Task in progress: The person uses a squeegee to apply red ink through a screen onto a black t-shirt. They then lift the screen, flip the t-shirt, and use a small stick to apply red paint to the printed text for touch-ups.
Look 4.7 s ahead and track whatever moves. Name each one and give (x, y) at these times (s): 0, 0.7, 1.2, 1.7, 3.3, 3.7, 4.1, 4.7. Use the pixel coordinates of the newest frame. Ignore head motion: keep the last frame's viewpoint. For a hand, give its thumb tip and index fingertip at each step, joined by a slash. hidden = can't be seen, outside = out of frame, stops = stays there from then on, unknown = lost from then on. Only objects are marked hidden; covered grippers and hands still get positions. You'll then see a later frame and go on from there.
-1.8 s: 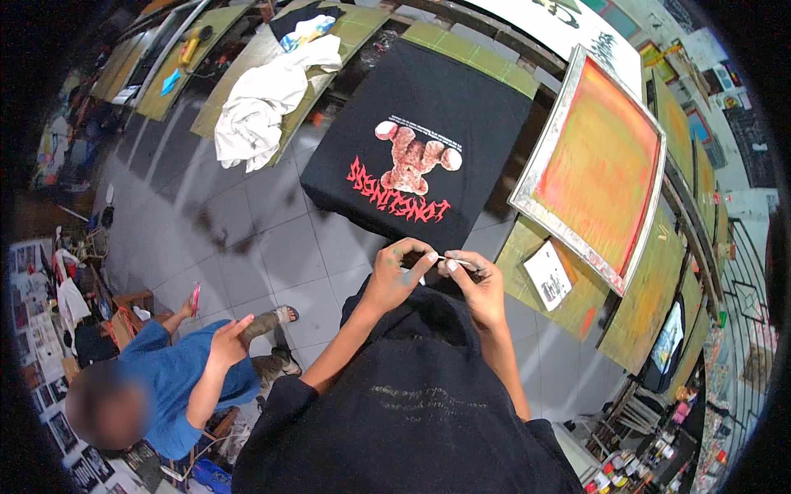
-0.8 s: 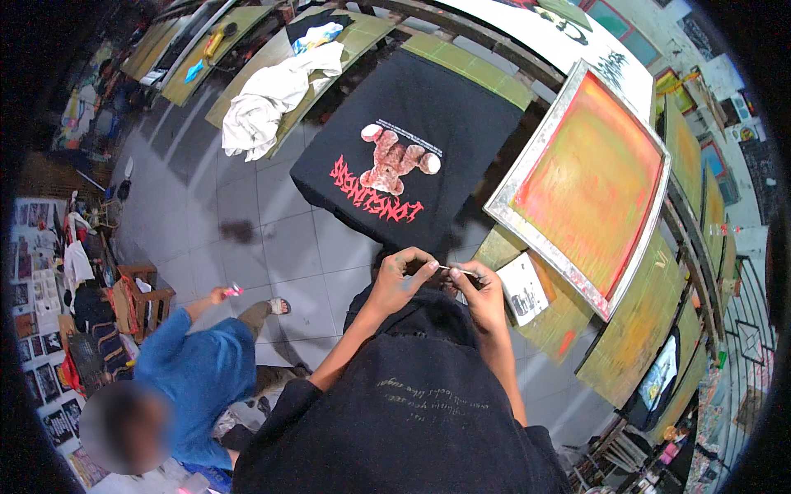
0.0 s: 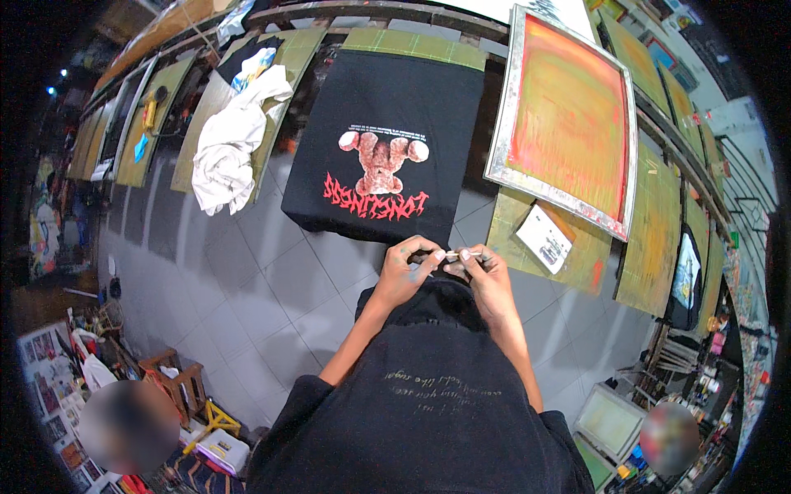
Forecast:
thin wooden stick: (455, 253) (483, 294) (518, 304) hidden (652, 440) (657, 429) (657, 425) (655, 419)
left hand: (441, 254)/(438, 256) (473, 282)/(470, 281) (506, 292)/(501, 294) (556, 374)/(550, 371) (656, 436)/(653, 435) (660, 426)/(657, 426) (658, 420)/(655, 421) (655, 416)/(652, 417)
right hand: (463, 253)/(458, 258) (487, 301)/(481, 298) (532, 315)/(522, 308) (563, 394)/(556, 386) (648, 442)/(647, 442) (656, 431)/(655, 430) (657, 425)/(656, 426) (655, 419)/(655, 419)

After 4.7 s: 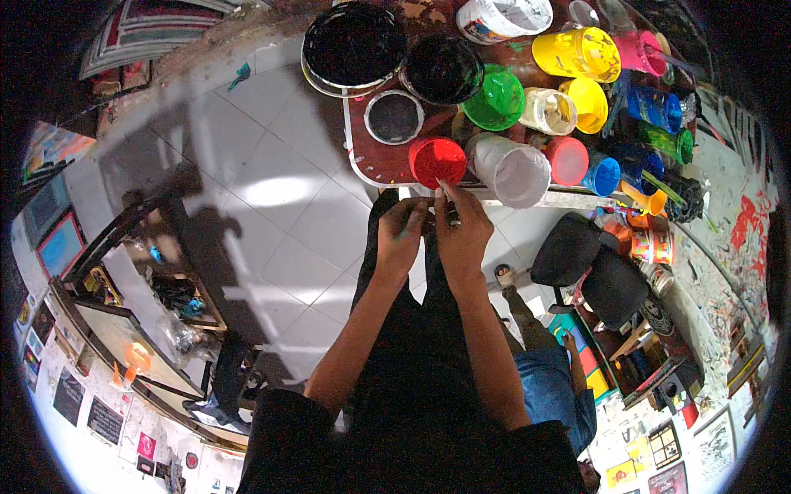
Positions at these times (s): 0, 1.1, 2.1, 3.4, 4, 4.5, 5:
thin wooden stick: (441, 190) (465, 193) (452, 425) (325, 483) (309, 484) (311, 481) (312, 474)
left hand: (422, 205)/(432, 203) (391, 212)/(403, 215) (387, 419)/(393, 405) (338, 486)/(335, 483) (318, 482)/(315, 480) (319, 478)/(316, 476) (324, 477)/(322, 475)
right hand: (440, 198)/(443, 183) (466, 203)/(470, 193) (461, 429)/(439, 419) (328, 483)/(329, 482) (308, 484)/(311, 483) (311, 481)/(313, 480) (314, 475)/(314, 472)

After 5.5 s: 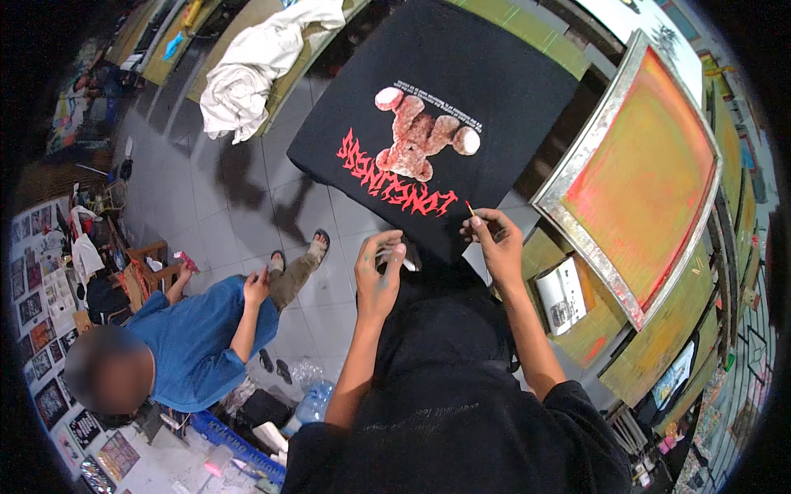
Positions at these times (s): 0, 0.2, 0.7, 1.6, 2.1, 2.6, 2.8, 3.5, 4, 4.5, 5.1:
thin wooden stick: (472, 214) (474, 217) (471, 227) (465, 229) (468, 230) (468, 228) (466, 227) (461, 226) (465, 224) (463, 217) (437, 224)
right hand: (475, 219)/(472, 216) (476, 221)/(472, 218) (471, 229)/(472, 226) (464, 231)/(470, 229) (467, 233)/(473, 231) (467, 229)/(472, 227) (464, 227)/(469, 226) (460, 226)/(466, 223) (465, 224)/(469, 223) (463, 220)/(468, 218) (445, 230)/(445, 224)

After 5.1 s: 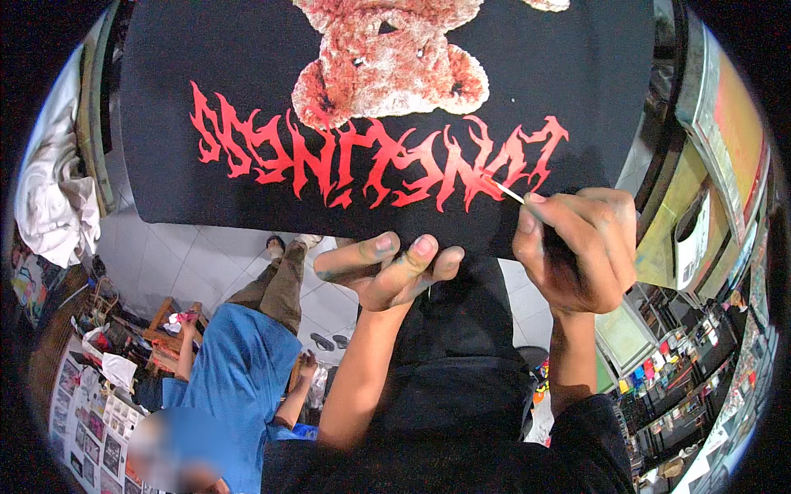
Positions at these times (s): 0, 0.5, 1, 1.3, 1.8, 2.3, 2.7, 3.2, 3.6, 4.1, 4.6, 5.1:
thin wooden stick: (517, 198) (515, 198) (519, 198) (519, 198) (518, 196) (518, 196) (518, 195) (516, 200) (515, 198) (505, 197) (492, 170) (488, 183)
left hand: (458, 250)/(427, 249) (459, 252)/(440, 253) (462, 248)/(467, 251) (458, 258)/(449, 257) (452, 258)/(435, 259) (454, 259)/(437, 260) (453, 257)/(433, 259) (457, 255)/(435, 256) (459, 255)/(436, 257) (459, 250)/(431, 248) (421, 215)/(418, 219) (395, 224)/(406, 229)
right hand: (534, 204)/(541, 200) (535, 210)/(536, 199) (535, 205)/(539, 197) (536, 204)/(539, 196) (537, 205)/(538, 197) (537, 203)/(538, 197) (535, 206)/(539, 196) (539, 211)/(537, 202) (536, 210)/(538, 200) (519, 205)/(529, 196) (515, 188)/(524, 181) (508, 196)/(520, 189)

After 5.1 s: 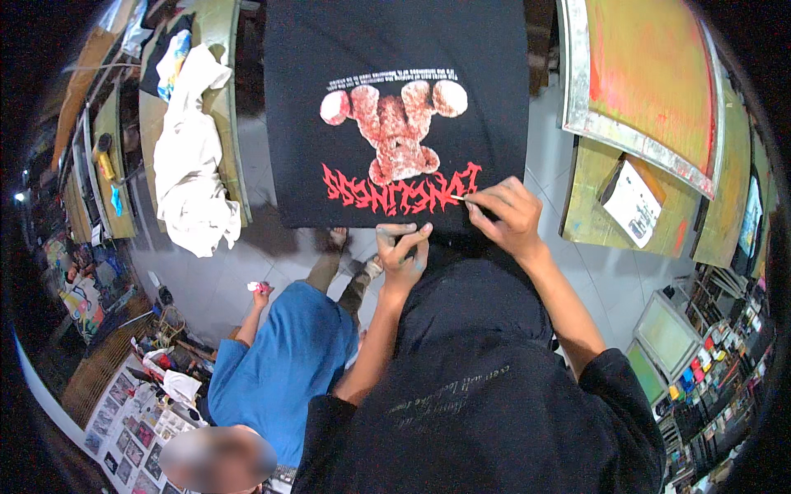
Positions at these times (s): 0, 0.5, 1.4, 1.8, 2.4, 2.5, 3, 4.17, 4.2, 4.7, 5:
thin wooden stick: (460, 198) (488, 187) (359, 207) (363, 216) (368, 209) stops
left hand: (425, 231)/(429, 230) (405, 253)/(409, 248) (305, 178)/(298, 189) (305, 176)/(296, 189) (306, 178)/(297, 191) (306, 178)/(297, 192) (301, 176)/(294, 190) stops
right hand: (474, 203)/(475, 197) (489, 194)/(493, 188) (368, 220)/(363, 211) (375, 227)/(367, 215) (377, 216)/(372, 208) stops

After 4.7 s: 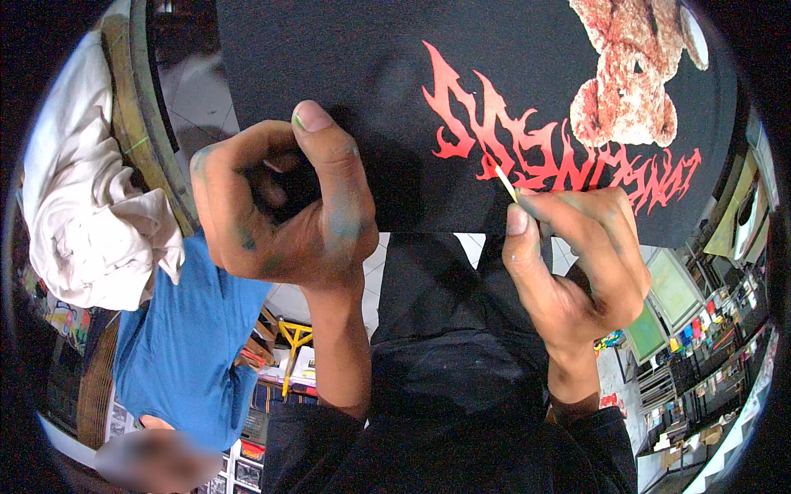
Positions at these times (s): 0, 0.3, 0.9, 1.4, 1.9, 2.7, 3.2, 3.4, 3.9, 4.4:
thin wooden stick: (509, 188) (506, 185) (508, 188) (508, 189) (506, 188) (530, 223) (667, 236) (691, 251) (682, 292) (676, 233)
left hand: (305, 100)/(296, 146) (306, 102)/(297, 147) (305, 102)/(297, 146) (306, 101)/(298, 145) (305, 102)/(297, 147) (305, 101)/(298, 140) (297, 108)/(295, 147) (294, 110)/(290, 148) (284, 104)/(280, 142) (280, 107)/(276, 142)
right hand: (521, 214)/(533, 192) (520, 212)/(531, 190) (520, 216)/(532, 194) (520, 216)/(534, 196) (519, 216)/(530, 194) (536, 240)/(555, 229) (660, 247)/(671, 247) (679, 271)/(678, 270) (649, 334)/(668, 302) (662, 237)/(672, 223)

